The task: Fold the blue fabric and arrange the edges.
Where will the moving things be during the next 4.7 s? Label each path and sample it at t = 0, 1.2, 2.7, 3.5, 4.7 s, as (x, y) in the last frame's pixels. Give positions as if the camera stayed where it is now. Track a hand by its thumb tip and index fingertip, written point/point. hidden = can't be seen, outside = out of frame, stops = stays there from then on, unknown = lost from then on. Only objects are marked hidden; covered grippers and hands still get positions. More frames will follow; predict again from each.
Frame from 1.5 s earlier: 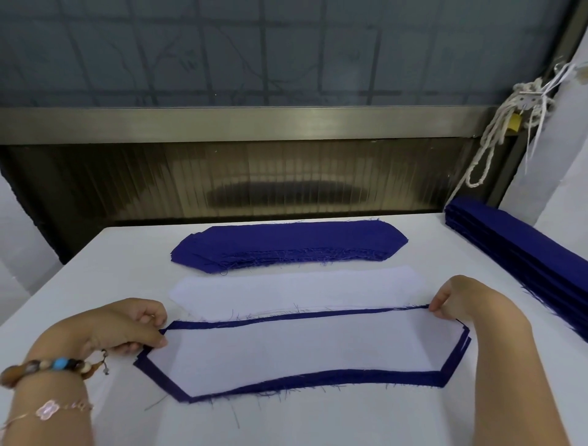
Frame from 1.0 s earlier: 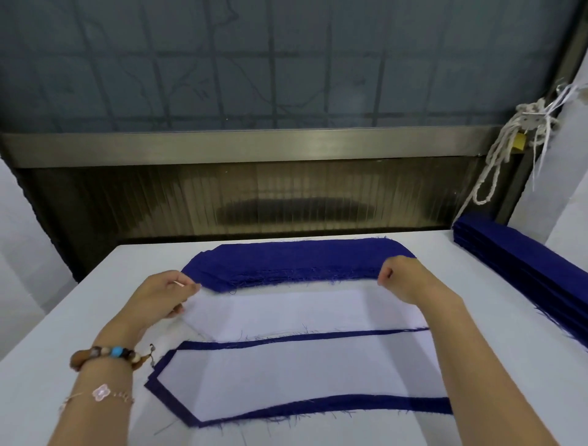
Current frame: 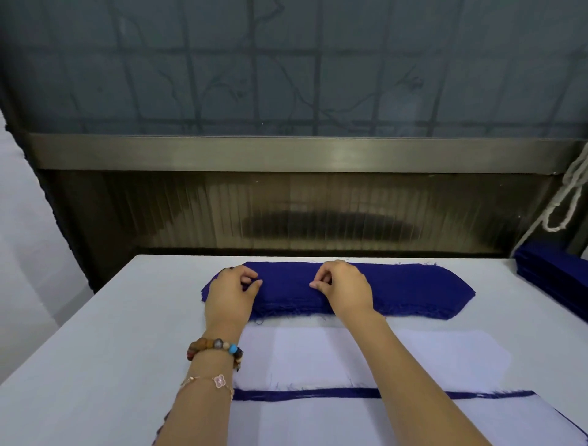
blue fabric collar piece: (338, 284) (339, 285) (343, 279) (342, 278) (355, 297)
left hand: (256, 279)/(254, 275) (250, 272)/(239, 263) (246, 268)/(243, 273) (247, 269)/(245, 272) (231, 276)/(231, 264)
right hand: (311, 280)/(317, 281) (314, 279)/(311, 259) (327, 279)/(336, 260) (424, 274)/(443, 273) (491, 281)/(488, 287)

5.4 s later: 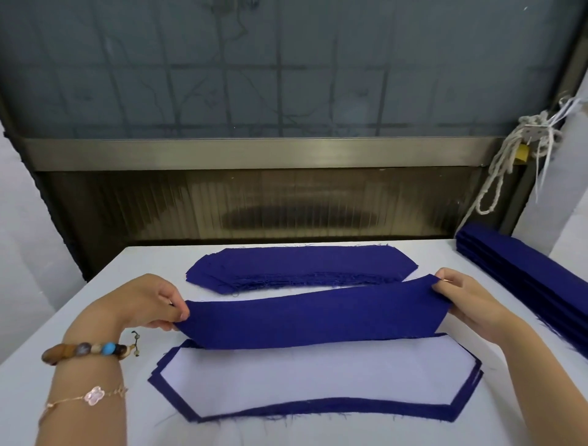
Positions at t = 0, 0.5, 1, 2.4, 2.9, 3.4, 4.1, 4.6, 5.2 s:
blue fabric collar piece: (314, 318) (321, 348) (316, 365) stops
left hand: (179, 314)/(185, 317) (173, 351)/(176, 355) (174, 376)/(178, 377) (172, 360)/(180, 359) (160, 367)/(183, 358) (179, 354)/(185, 351) (156, 352)/(183, 344) (197, 301)/(216, 294) (244, 272)/(252, 262)
right hand: (431, 283)/(429, 289) (452, 315)/(454, 323) (456, 342)/(464, 344) (457, 343)/(443, 341) (460, 342)/(441, 345) (436, 343)/(435, 345) (439, 345)/(434, 348) (405, 302)/(398, 306) (336, 272)/(329, 261)

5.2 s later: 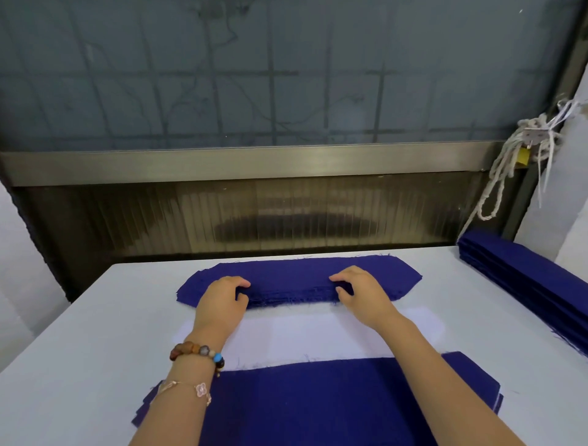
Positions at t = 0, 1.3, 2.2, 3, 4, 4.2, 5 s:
left hand: (240, 290)/(248, 278) (243, 276)/(206, 267) (221, 280)/(229, 268) (209, 276)/(220, 267) (220, 269)/(217, 262) (219, 264)/(210, 255) (213, 265)/(217, 257)
right hand: (338, 287)/(330, 274) (313, 269)/(305, 255) (305, 269)/(304, 255) (306, 276)/(303, 247) (394, 266)/(405, 267) (403, 265)/(407, 269) (411, 259)/(411, 263)

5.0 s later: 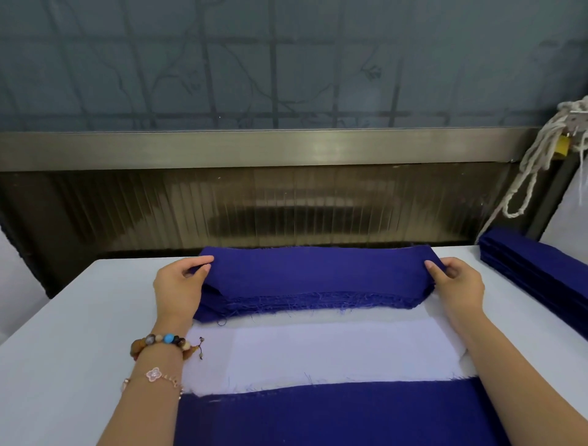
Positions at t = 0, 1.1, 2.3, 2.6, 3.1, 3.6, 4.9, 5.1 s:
blue fabric collar piece: (314, 272) (318, 308) (328, 433) (329, 430) (330, 442) stops
left hand: (204, 264)/(208, 255) (166, 294)/(170, 284) (137, 433)/(149, 412) (136, 439)/(147, 419) (142, 431)/(144, 390) (128, 434)/(139, 391) (128, 433)/(150, 400) (121, 440)/(151, 411)
right hand: (428, 261)/(428, 265) (457, 284)/(459, 291) (524, 398)/(529, 415) (521, 400)/(526, 416) (509, 397)/(519, 411) (512, 389)/(521, 412) (511, 397)/(508, 403) (510, 395)/(508, 401)

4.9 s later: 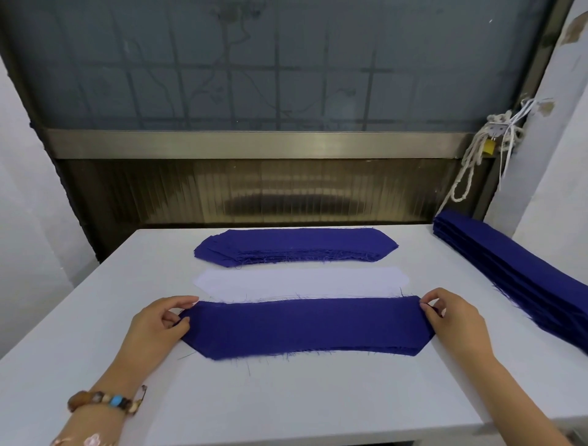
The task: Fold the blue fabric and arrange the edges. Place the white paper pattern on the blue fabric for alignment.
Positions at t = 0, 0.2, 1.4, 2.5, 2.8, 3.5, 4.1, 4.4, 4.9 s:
blue fabric collar piece: (308, 325) (307, 326) (307, 311) stops
left hand: (184, 322)/(198, 302) (179, 326)/(199, 307) (229, 276)/(229, 281) (244, 282)/(234, 279) (245, 280)/(235, 275) (235, 275)/(235, 267) (232, 272)/(231, 257) (234, 275)/(234, 269) (231, 278)/(233, 274)
right hand: (426, 306)/(423, 309) (426, 305)/(423, 307) (354, 274)/(351, 273) (314, 285)/(317, 274) (314, 282)/(316, 271) (320, 273)/(316, 262) (321, 276)/(317, 273) (320, 272)/(316, 261) (336, 267)/(341, 259)

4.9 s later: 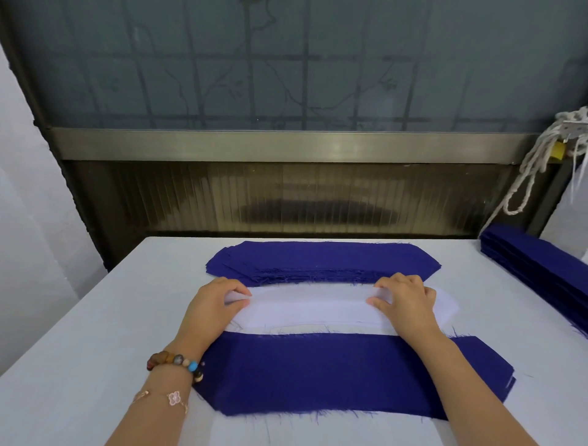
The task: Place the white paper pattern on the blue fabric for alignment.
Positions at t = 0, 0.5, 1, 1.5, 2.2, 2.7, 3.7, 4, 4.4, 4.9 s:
white paper pattern: (329, 305) (330, 305) (330, 306) (333, 298) (338, 323) (339, 353) (342, 367) stops
left hand: (247, 301)/(249, 298) (245, 300)/(245, 296) (229, 283)/(232, 271) (224, 274)/(216, 262) (212, 306)/(220, 290) (219, 337)/(225, 326) (218, 344)/(221, 330) (218, 336)/(218, 331) (212, 340)/(214, 331) (206, 340)/(217, 334)
right hand: (369, 292)/(374, 281) (422, 291)/(429, 285) (431, 299)/(431, 292) (440, 274)/(442, 281) (453, 302)/(464, 313) (448, 324)/(466, 337) (457, 347)/(478, 349) (458, 341)/(481, 349) (459, 347)/(477, 342) (457, 348)/(472, 341)

